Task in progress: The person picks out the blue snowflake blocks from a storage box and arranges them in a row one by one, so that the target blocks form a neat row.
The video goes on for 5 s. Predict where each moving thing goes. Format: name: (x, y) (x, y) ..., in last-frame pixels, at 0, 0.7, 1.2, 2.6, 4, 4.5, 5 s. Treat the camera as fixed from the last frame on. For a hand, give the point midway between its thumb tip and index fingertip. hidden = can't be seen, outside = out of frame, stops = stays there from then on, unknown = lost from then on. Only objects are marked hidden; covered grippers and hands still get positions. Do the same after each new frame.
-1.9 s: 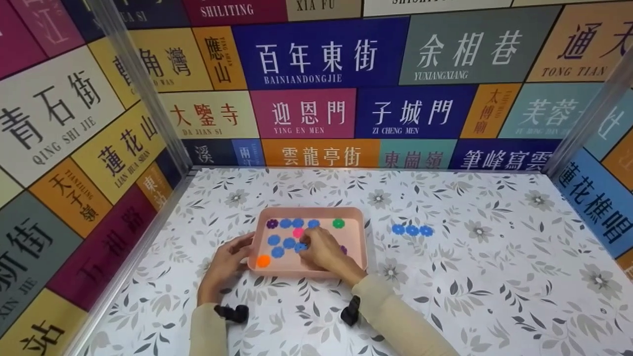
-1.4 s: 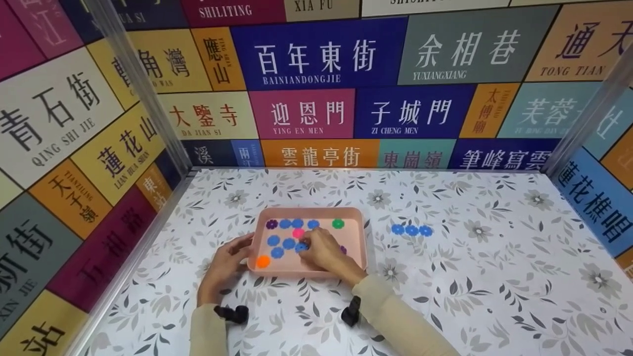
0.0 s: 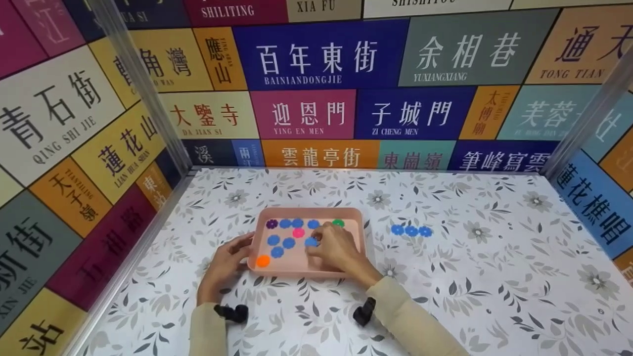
blue snowflake block: (311, 242) (349, 229) (373, 222) (440, 223) hidden hidden (439, 233)
right hand: (316, 239) (354, 226) (378, 219) (445, 222) (414, 211) (385, 215) (349, 226)

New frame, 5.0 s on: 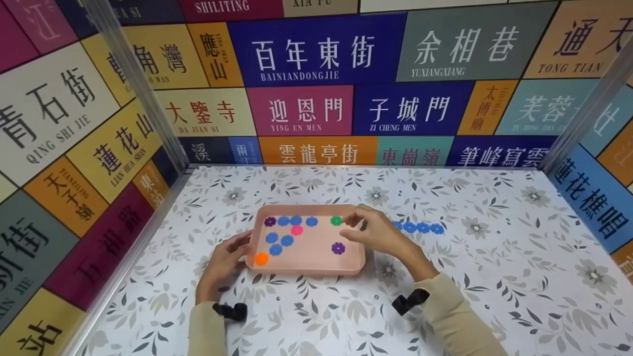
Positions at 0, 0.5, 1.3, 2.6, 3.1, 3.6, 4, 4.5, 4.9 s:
blue snowflake block: (287, 240) (287, 240) (287, 240) (287, 241) (287, 242) (288, 242) (287, 242) (297, 238) (310, 234)
right hand: (347, 223) (315, 235) (295, 235) (292, 236) (294, 238) (295, 240) (294, 240) (303, 235) (317, 232)

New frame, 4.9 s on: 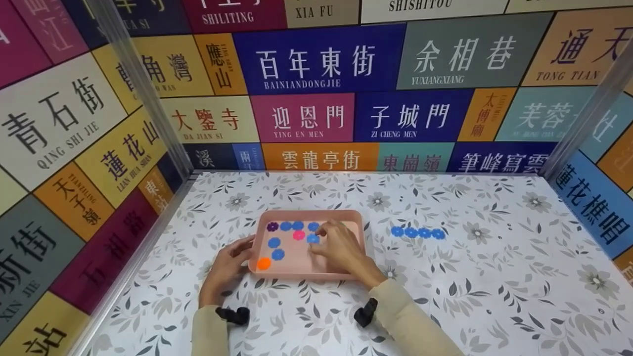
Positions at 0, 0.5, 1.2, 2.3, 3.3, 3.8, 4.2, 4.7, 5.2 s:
blue snowflake block: (313, 239) (335, 236) (375, 221) (433, 222) (452, 234) stops
right hand: (319, 237) (342, 233) (382, 219) (439, 220) (458, 231) (458, 229) (451, 218) (425, 212) (395, 218)

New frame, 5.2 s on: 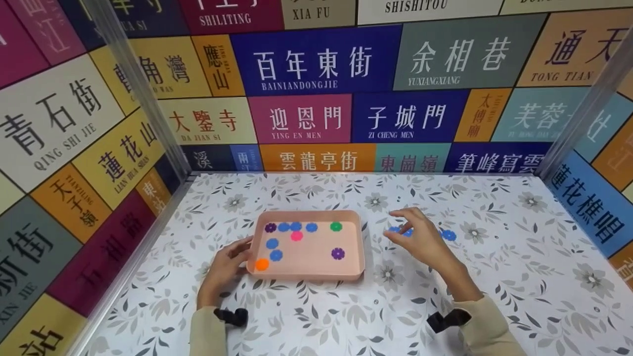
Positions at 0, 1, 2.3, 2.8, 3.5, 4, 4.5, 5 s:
right hand: (393, 218) (321, 235) (284, 249) (280, 250) (281, 251) stops

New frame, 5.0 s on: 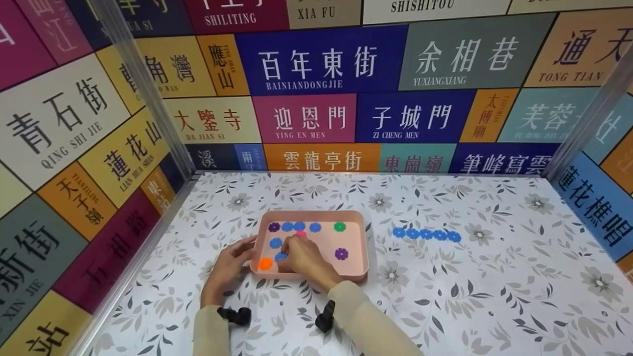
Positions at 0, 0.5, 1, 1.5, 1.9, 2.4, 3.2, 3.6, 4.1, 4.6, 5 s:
blue snowflake block: (281, 257) (286, 255) (303, 247) (325, 243) (353, 235) (388, 225) (433, 215) (460, 216) (468, 226) (468, 234) (468, 236)
right hand: (287, 254) (293, 252) (308, 244) (332, 240) (361, 233) (394, 221) (440, 211) (466, 213) (473, 224) (475, 232) (475, 232)

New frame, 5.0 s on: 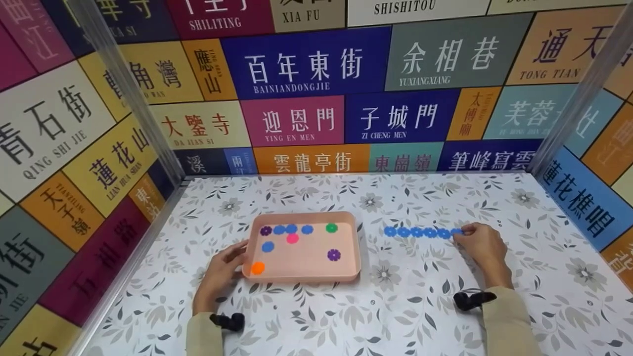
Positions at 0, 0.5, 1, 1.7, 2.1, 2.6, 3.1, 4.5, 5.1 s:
right hand: (464, 228) (458, 215) (433, 200) (383, 207) (356, 212) (320, 225) (292, 238) (273, 242) (274, 243)

